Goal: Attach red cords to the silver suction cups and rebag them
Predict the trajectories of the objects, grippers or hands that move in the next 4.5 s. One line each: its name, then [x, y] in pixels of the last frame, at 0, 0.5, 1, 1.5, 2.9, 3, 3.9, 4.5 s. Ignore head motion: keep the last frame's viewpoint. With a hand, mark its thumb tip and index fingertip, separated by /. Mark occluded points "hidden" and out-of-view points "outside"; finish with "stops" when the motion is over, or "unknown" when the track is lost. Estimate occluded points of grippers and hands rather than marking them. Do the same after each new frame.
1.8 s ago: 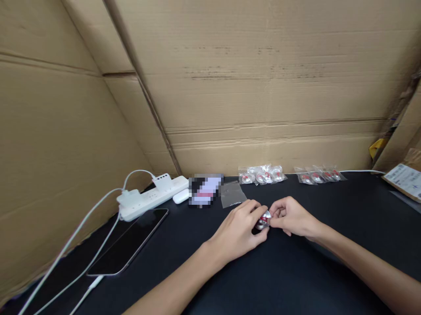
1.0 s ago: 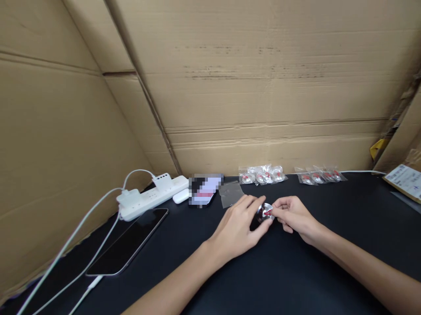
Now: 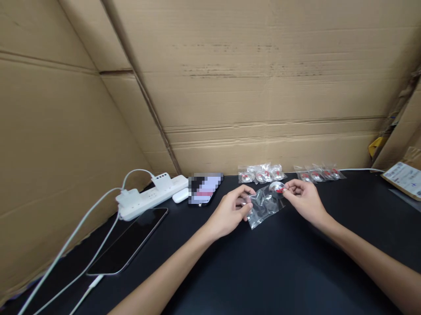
silver disc pair with red cords: [276, 187] [269, 195] [266, 214] [266, 226] [256, 206] [249, 200] [273, 218] [269, 220]
clear plastic bag: [264, 207] [265, 205] [266, 219] [270, 224] [262, 200] [259, 195] [269, 212] [266, 214]
left hand: [255, 204]/[256, 196] [258, 199]/[260, 193] [273, 223]/[272, 211] [276, 225]/[276, 210] [263, 201]/[264, 187] [257, 195]/[257, 184] [260, 199]/[263, 195] [260, 200]/[255, 197]
right hand: [284, 191]/[284, 192] [276, 197]/[275, 197] [273, 213]/[271, 213] [274, 221]/[275, 228] [275, 194]/[270, 198] [283, 182]/[280, 183] [274, 196]/[271, 185] [274, 198]/[276, 201]

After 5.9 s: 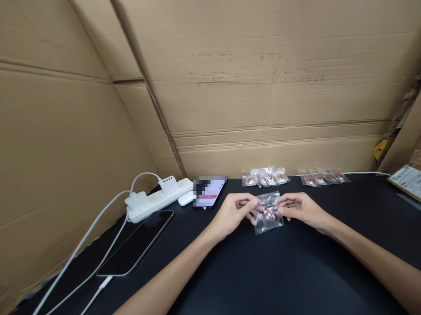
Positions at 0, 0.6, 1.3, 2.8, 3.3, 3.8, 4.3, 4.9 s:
silver disc pair with red cords: [269, 216] [304, 171] [311, 178] [317, 181] stops
clear plastic bag: [268, 213] [302, 164] [310, 174] [318, 176] stops
clear plastic bag: [281, 176] [281, 176] [281, 176] [284, 201] [274, 210] [269, 194] [274, 203] [263, 206]
bag of silver discs: [266, 179] [266, 179] [266, 179] [257, 194] stops
silver disc: hidden hidden hidden [288, 203] [272, 213] [260, 201] [268, 207] [277, 197]
silver disc: hidden hidden hidden [290, 204] [273, 213] [262, 202] [269, 207] [278, 198]
left hand: [262, 201]/[264, 208] [258, 194]/[260, 198] [260, 200]/[260, 206] [266, 214]/[263, 189] [278, 216]/[278, 213] [264, 198]/[266, 198] [269, 207]/[264, 203] [254, 198]/[253, 206]
right hand: [277, 212]/[274, 207] [303, 176]/[306, 178] [320, 177]/[327, 178] [283, 203]/[281, 195] [276, 196]/[282, 200] [284, 189]/[282, 189] [275, 205]/[272, 202] [281, 194]/[282, 199]

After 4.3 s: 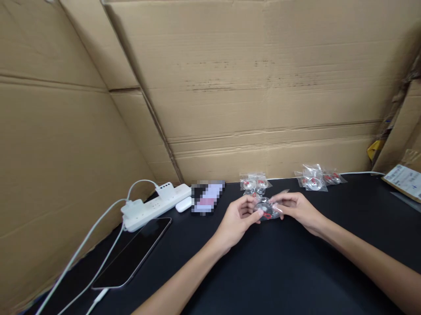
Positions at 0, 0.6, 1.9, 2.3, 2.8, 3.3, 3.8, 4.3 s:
clear plastic bag: [270, 207] [260, 210] hidden [224, 216] stops
silver disc: [265, 210] [274, 200] [272, 202] [269, 216] [269, 216] [255, 197] [261, 211] [265, 218]
silver disc: [266, 211] [275, 201] [273, 202] [272, 217] [272, 218] [283, 209] stops
left hand: [266, 211]/[262, 206] [252, 202]/[251, 210] [263, 213]/[262, 196] [274, 227]/[271, 206] [275, 226]/[272, 210] [259, 199]/[261, 210] [264, 203]/[268, 215] [269, 213]/[270, 222]
right hand: [272, 208]/[270, 206] [278, 197]/[279, 201] [275, 196]/[281, 204] [270, 205]/[276, 213] [270, 208]/[270, 217] [277, 201]/[281, 205] [271, 212]/[264, 208] [272, 215]/[276, 215]

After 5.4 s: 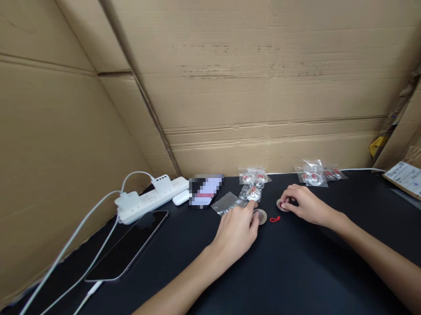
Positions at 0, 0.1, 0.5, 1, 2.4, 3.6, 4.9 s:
silver disc: [261, 216] [261, 216] hidden hidden [258, 208] [265, 202] [269, 207]
silver disc: [282, 205] [282, 205] [278, 208] [276, 207] [273, 208] [273, 208] hidden
red cord loop: hidden hidden hidden [280, 198] [274, 221] [269, 203] hidden
left hand: [255, 213]/[257, 209] [257, 211]/[260, 209] [277, 234]/[282, 210] [277, 232]/[281, 215] [255, 204]/[258, 206] [269, 203]/[271, 205] [267, 209]/[276, 205]
right hand: [284, 203]/[283, 207] [283, 204]/[283, 207] [279, 205]/[279, 207] [280, 191]/[279, 192] [277, 218]/[279, 222] [272, 203]/[269, 204] [268, 206]/[270, 213]

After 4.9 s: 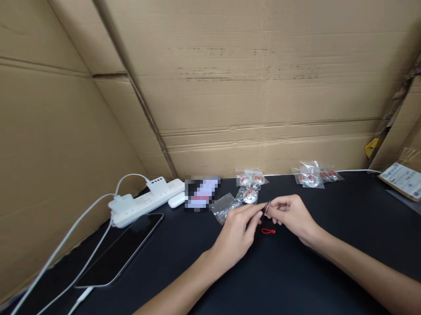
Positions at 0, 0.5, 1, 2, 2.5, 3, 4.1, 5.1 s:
silver disc: [265, 210] [262, 210] [261, 212] [252, 215] [249, 214] [249, 217] hidden hidden
silver disc: hidden hidden hidden [268, 210] [272, 211] [251, 202] [261, 210] [261, 210]
red cord loop: [268, 232] [268, 232] [268, 232] [268, 232] [268, 232] [265, 233] [265, 210] [269, 209]
red cord loop: hidden [263, 209] [261, 213] [252, 215] [250, 214] [249, 216] hidden hidden
left hand: [262, 213]/[271, 208] [260, 211]/[262, 215] [261, 206]/[258, 214] [254, 210]/[255, 213] [247, 207]/[251, 201] [251, 203]/[252, 206] [270, 216]/[266, 214] [267, 212]/[262, 214]
right hand: [264, 210]/[265, 216] [262, 212]/[261, 210] [261, 221]/[256, 201] [274, 205]/[275, 203] [274, 208]/[277, 208] [266, 234]/[266, 228] [271, 207]/[267, 214] [267, 209]/[262, 214]

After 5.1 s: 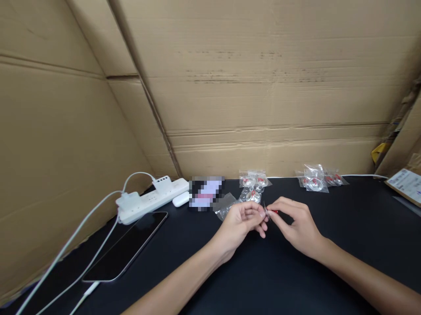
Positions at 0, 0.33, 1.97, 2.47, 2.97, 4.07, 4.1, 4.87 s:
silver disc: hidden hidden hidden hidden hidden [255, 217] [255, 217] [258, 204]
silver disc: [266, 213] [264, 211] [259, 207] [261, 208] [260, 207] [279, 199] [278, 199] [263, 204]
red cord loop: [274, 212] [270, 212] [256, 208] [258, 209] [258, 207] [278, 197] [277, 197] [271, 200]
left hand: [271, 214]/[267, 217] [266, 210]/[263, 218] [255, 203]/[256, 210] [259, 204]/[259, 211] [256, 204]/[257, 210] [258, 215]/[258, 214] [259, 215]/[258, 214] [261, 201]/[268, 199]
right hand: [271, 212]/[266, 216] [267, 221]/[267, 206] unknown

